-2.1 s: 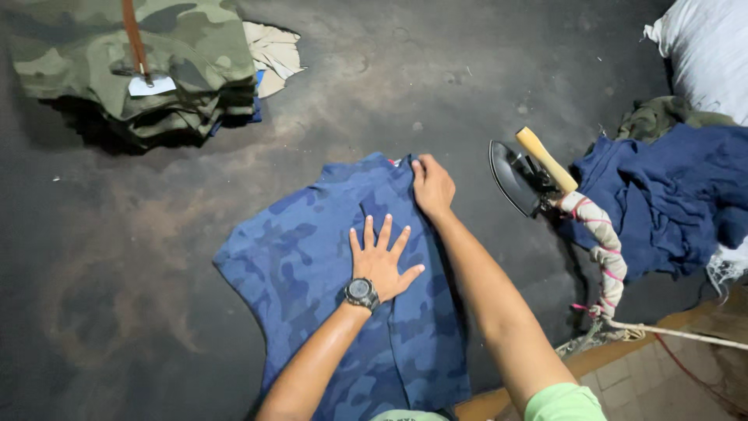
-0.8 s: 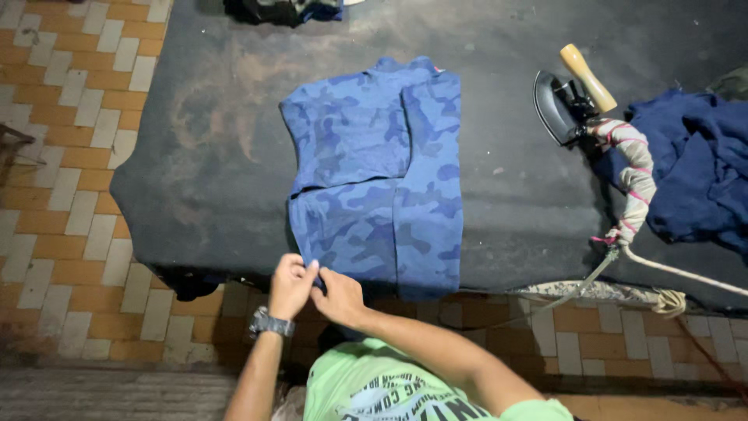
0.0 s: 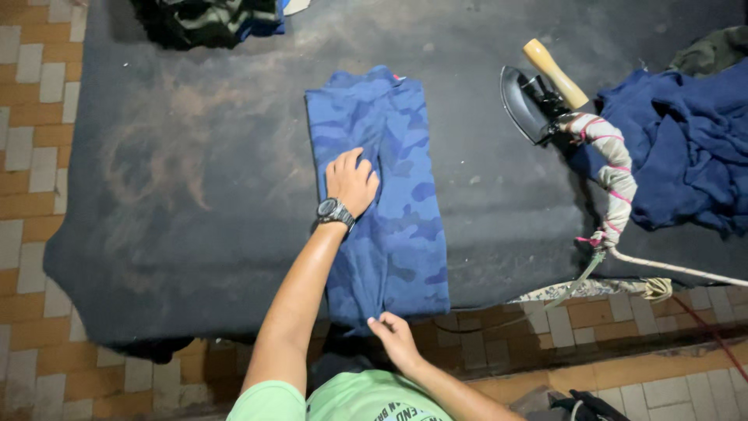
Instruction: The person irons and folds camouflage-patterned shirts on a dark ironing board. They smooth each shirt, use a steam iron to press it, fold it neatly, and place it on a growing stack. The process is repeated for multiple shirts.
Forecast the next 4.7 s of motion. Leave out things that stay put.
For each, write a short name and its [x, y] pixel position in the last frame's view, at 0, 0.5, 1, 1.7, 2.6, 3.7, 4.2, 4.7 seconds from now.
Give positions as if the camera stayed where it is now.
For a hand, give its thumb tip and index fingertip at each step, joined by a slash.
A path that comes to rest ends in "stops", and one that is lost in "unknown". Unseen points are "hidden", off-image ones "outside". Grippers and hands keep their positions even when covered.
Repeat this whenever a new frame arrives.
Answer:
blue camouflage zip-neck shirt: [380, 199] [374, 201] [371, 201] [377, 191] [380, 208] [375, 217] [383, 226] [382, 208]
left hand: [374, 172]/[366, 165] [325, 134]/[305, 126] [322, 127]/[307, 125] [335, 267]/[327, 270] [349, 319]/[331, 316] [356, 346]/[351, 339] [350, 390]/[363, 369] [337, 323]/[336, 322]
right hand: [369, 321]/[375, 332] [377, 311]/[381, 309] [375, 137]/[384, 138] [403, 302]/[407, 302] [428, 326]/[435, 326] [424, 325]/[429, 320] [444, 363]/[431, 350] [446, 303]/[447, 298]

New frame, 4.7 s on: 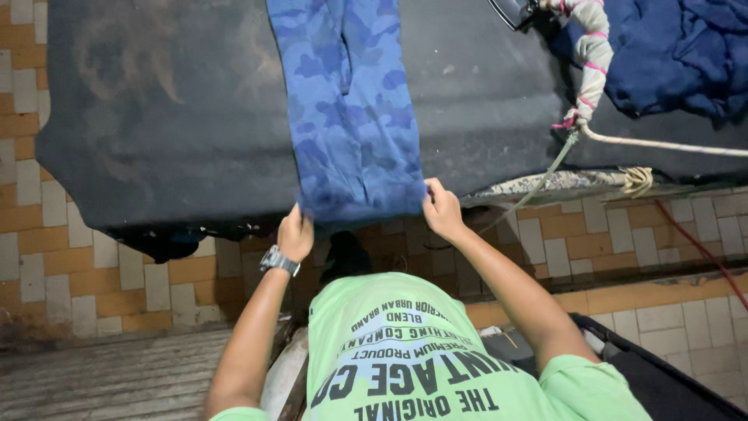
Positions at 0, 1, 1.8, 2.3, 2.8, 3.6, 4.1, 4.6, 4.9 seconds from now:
blue camouflage zip-neck shirt: [349, 94] [355, 87] [358, 84] [356, 93] [357, 94] [355, 68] [348, 44] [340, 47] [346, 51]
left hand: [310, 211]/[310, 212] [337, 175]/[323, 167] [327, 159]/[320, 160] [324, 213]/[326, 218] [312, 218]/[311, 209] [303, 25]/[303, 28] [298, 44]/[288, 51] [297, 105]/[299, 110] [301, 107]/[301, 119]
right hand: [418, 196]/[420, 192] [408, 170]/[414, 169] [411, 147]/[409, 146] [425, 204]/[428, 207] [447, 214]/[448, 208] [399, 10]/[402, 6] [398, 34]/[407, 31] [408, 82]/[411, 84] [409, 86]/[419, 83]

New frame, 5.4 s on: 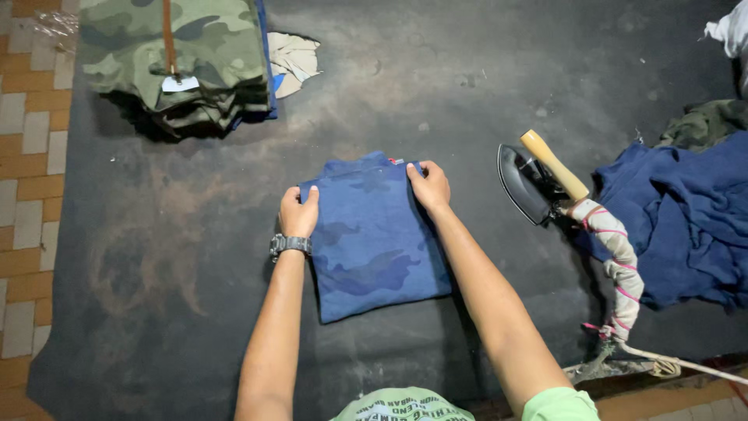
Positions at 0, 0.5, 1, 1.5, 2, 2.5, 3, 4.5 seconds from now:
blue camouflage zip-neck shirt: [374, 237] [371, 234] [379, 227] [376, 250] [371, 249] [374, 246] [368, 237] [375, 206]
steam iron with wooden handle: [538, 180] [538, 180] [545, 178] [351, 198] [341, 206] [382, 232] [390, 220] [530, 214]
left hand: [315, 188]/[305, 192] [305, 184]/[296, 179] [343, 307]/[333, 305] [344, 306]/[337, 299] [341, 315]/[329, 300] [326, 311]/[316, 307] [331, 309]/[334, 311] [287, 269]/[284, 259]
right hand: [411, 167]/[418, 170] [415, 161]/[423, 157] [558, 183]/[572, 178] [361, 195]/[365, 172] [346, 228]/[320, 176] [398, 252]/[373, 207] [407, 242]/[390, 190] [475, 213]/[476, 196]

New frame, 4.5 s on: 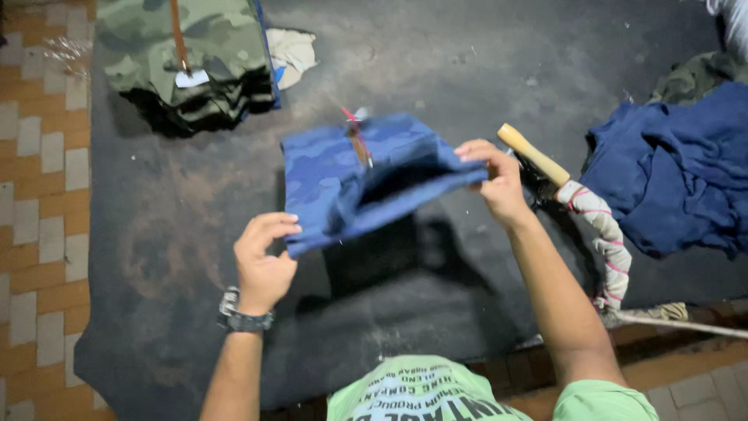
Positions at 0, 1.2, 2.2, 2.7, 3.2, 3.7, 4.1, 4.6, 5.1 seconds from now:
blue camouflage zip-neck shirt: [372, 178] [369, 215] [374, 217] [367, 209] [365, 205] [377, 225] [372, 226] [358, 219] [358, 219]
steam iron with wooden handle: [532, 170] [532, 170] [532, 170] [532, 170] [506, 187] [346, 197] [317, 209] [351, 168] [411, 242]
left hand: [297, 241]/[294, 231] [307, 206]/[302, 208] [290, 166]/[289, 176] [283, 167]/[278, 172] [343, 271]/[338, 281] [355, 279]/[359, 285] [356, 290]/[359, 308] [315, 303]/[300, 301] [322, 300]/[304, 297]
right hand: [463, 179]/[463, 163] [414, 171]/[417, 172] [385, 124]/[392, 134] [386, 118]/[396, 119] [515, 185]/[531, 174] [357, 193]/[364, 165] [336, 218]/[335, 192] [359, 179]/[366, 153] [431, 249]/[427, 229]

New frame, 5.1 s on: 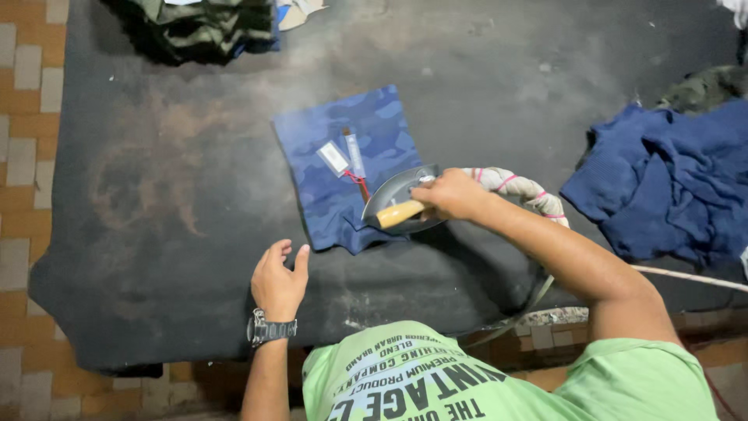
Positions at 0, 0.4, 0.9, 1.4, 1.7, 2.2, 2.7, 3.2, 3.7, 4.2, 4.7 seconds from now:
blue camouflage zip-neck shirt: [351, 167] [351, 167] [354, 175] outside outside outside stops
steam iron with wooden handle: [406, 202] [472, 161] [453, 144] [453, 144] [453, 144] [453, 144] [470, 138] [557, 175] stops
blue camouflage zip-neck shirt: hidden hidden hidden hidden hidden hidden outside outside outside outside [401, 327]
left hand: [305, 249]/[288, 244] [317, 236]/[297, 229] [312, 223]/[312, 227] outside outside outside [386, 240]/[380, 219] [401, 238]/[395, 219] [402, 241]/[396, 222] [415, 239]/[406, 217] [391, 200]/[374, 172]
right hand: [423, 216]/[422, 195] [472, 154]/[488, 142] [421, 178]/[434, 170] outside outside [265, 85]/[266, 81] [467, 144]/[488, 125] [612, 169]/[630, 158] [685, 196]/[735, 177] outside outside

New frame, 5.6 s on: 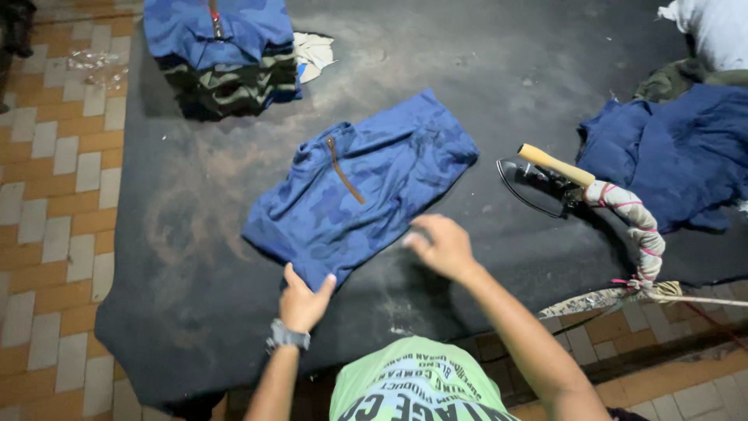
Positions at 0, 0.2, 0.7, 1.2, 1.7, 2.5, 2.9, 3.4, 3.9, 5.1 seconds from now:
blue camouflage zip-neck shirt: [360, 187] [359, 175] [403, 62] [410, 147] [384, 157] [394, 233] [393, 236] [394, 226] [387, 244] [385, 226]
left hand: [327, 275]/[290, 264] [326, 260]/[301, 241] [298, 162]/[288, 162] [342, 149]/[321, 154] [304, 166]/[290, 169] [323, 302]/[315, 309] [309, 367]/[310, 379] [286, 212]/[267, 210] [291, 179]/[284, 181] [351, 131]/[345, 134]
right hand: [412, 242]/[418, 223] [355, 269]/[339, 231] outside [483, 302]/[499, 290] [470, 306]/[483, 295] [490, 276]/[487, 281] [526, 297]/[531, 295] [470, 255]/[478, 247] [433, 149]/[440, 143] [382, 123]/[384, 122]

